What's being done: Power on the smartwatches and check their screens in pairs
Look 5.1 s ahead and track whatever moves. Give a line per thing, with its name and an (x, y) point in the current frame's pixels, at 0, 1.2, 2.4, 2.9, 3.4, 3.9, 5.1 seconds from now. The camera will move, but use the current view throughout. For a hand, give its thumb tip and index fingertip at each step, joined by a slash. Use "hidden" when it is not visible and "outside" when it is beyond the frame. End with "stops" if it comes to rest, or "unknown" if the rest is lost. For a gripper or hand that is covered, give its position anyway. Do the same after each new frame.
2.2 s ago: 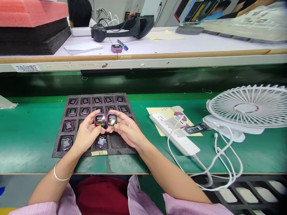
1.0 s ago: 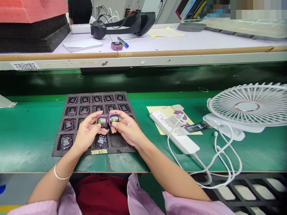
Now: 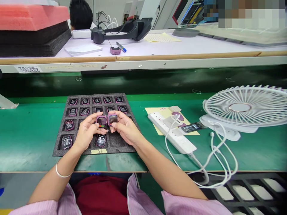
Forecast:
purple smartwatch: (102, 122) hidden (84, 44) (93, 95) (97, 124) stops
purple smartwatch: (113, 120) hidden (105, 43) (110, 93) (110, 124) stops

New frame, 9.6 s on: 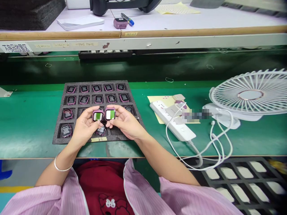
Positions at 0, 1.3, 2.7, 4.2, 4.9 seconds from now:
purple smartwatch: (98, 116) (98, 114) (96, 119) (97, 119) (120, 126)
purple smartwatch: (110, 115) (112, 113) (115, 117) (113, 117) (138, 126)
left hand: (103, 122)/(98, 108) (102, 123)/(97, 107) (99, 114)/(96, 112) (98, 115)/(97, 111) (120, 132)/(119, 118)
right hand: (108, 123)/(107, 108) (109, 123)/(109, 108) (116, 107)/(110, 111) (110, 114)/(108, 111) (137, 132)/(132, 119)

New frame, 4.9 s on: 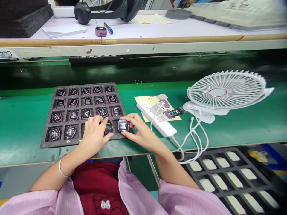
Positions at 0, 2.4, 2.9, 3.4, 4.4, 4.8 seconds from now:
black foam tray of white watches: hidden outside (210, 196) (116, 156) (85, 135) (86, 133)
right hand: (123, 131)/(118, 119) outside unknown

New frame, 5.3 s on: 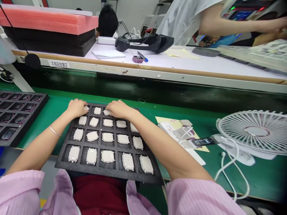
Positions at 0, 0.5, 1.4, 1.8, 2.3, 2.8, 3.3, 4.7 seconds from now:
right hand: (112, 112)/(107, 111) (104, 110)/(107, 109) (107, 113)/(106, 109) (115, 114)/(112, 113) (118, 123)/(125, 122) (125, 142)/(125, 136) (134, 133)/(141, 139) (163, 144)/(162, 151)

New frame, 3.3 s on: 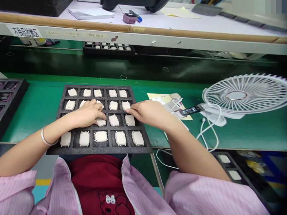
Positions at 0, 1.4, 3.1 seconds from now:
left hand: (97, 120)/(104, 120) (71, 121)/(68, 113) unknown
right hand: (125, 111)/(132, 117) (153, 117)/(152, 124) (205, 167)/(201, 168)

